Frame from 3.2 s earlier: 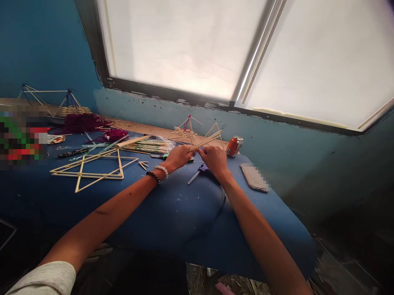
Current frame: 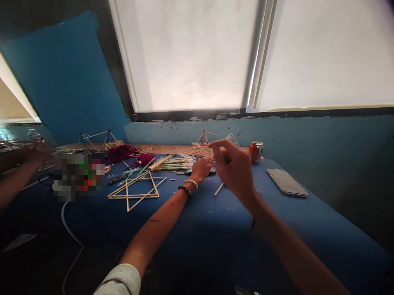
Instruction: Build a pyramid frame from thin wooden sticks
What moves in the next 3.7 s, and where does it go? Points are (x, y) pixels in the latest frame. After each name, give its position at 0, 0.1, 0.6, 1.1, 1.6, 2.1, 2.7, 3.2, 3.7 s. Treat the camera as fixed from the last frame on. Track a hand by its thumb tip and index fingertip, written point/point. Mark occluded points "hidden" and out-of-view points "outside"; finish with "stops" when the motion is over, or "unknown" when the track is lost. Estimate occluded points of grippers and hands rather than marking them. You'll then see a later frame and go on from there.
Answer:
bundle of thin wooden sticks: hidden (215, 152) (220, 147) (234, 153) (233, 152) (224, 157) (213, 159) (214, 165) (213, 161)
right hand: (213, 147)/(207, 150) (226, 139)/(220, 142) (218, 146)/(219, 157) (221, 146)/(223, 158) (223, 144)/(222, 157) (216, 149)/(219, 160) (199, 167)/(202, 169) (201, 167)/(201, 165) (202, 166)/(206, 171)

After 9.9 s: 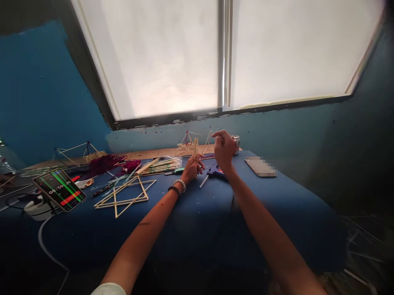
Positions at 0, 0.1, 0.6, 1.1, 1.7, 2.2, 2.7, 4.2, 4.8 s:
bundle of thin wooden sticks: (195, 155) (192, 153) (197, 152) (202, 150) (200, 157) (199, 154) (198, 155) (192, 161) (190, 159)

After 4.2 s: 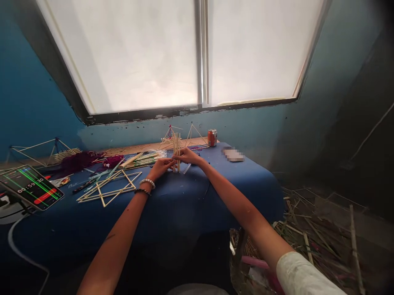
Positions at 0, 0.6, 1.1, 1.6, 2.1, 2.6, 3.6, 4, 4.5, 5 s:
bundle of thin wooden sticks: (177, 153) (174, 152) (174, 153) (176, 151) (170, 151) (171, 148) (170, 147) (178, 144) stops
left hand: (178, 162)/(178, 164) (177, 164)/(177, 167) (178, 165)/(180, 168) (174, 160)/(175, 167) (169, 159)/(171, 167) (171, 159)/(173, 165) (171, 158)/(170, 158) (174, 159)/(173, 161) (165, 161)/(167, 160) (172, 143)/(177, 148)
right hand: (171, 157)/(178, 160) (170, 159)/(174, 164) (170, 160)/(173, 164) (194, 146)/(194, 153) (200, 166)/(199, 163) (183, 151)/(184, 153) (163, 151)/(168, 155) (173, 142)/(175, 147) (175, 140)/(177, 147) (173, 144)/(175, 150)

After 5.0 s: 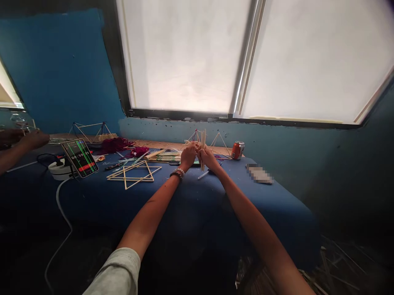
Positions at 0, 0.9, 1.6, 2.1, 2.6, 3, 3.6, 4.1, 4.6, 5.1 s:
bundle of thin wooden sticks: (202, 151) (193, 156) (189, 159) (190, 157) (188, 153) (186, 153) (187, 150) (184, 153) stops
left hand: (195, 146)/(199, 152) (193, 147)/(194, 154) (190, 158)/(191, 161) (190, 157)/(188, 163) (186, 155)/(187, 161) (185, 156)/(187, 159) (184, 155)/(185, 158) (185, 156)/(186, 160) (180, 152)/(181, 160) (179, 150)/(177, 163)
right hand: (197, 148)/(197, 154) (188, 155)/(188, 163) (186, 161)/(191, 168) (191, 159)/(192, 165) (191, 161)/(192, 165) (193, 160)/(191, 163) (193, 157)/(193, 162) (189, 161)/(190, 165) (189, 160)/(189, 162) (188, 159)/(188, 163)

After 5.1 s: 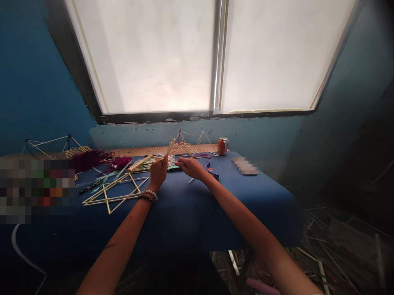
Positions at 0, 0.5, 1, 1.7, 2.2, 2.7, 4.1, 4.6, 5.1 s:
bundle of thin wooden sticks: (171, 154) (171, 155) (170, 157) (170, 152) (175, 143) (173, 146) (175, 151) (171, 155) (167, 155)
left hand: (165, 156)/(165, 169) (167, 156)/(167, 169) (166, 156)/(167, 169) (165, 157)/(166, 164) (163, 155)/(164, 163) (164, 156)/(165, 164) (173, 160)/(172, 169) (171, 156)/(175, 162) (171, 155)/(170, 164)
right hand: (176, 163)/(177, 167) (178, 164)/(180, 167) (181, 165)/(179, 168) (181, 160)/(180, 163) (189, 152)/(186, 156) (186, 155)/(183, 155) (185, 157)/(183, 160) (185, 163)/(179, 161) (177, 165)/(177, 163)

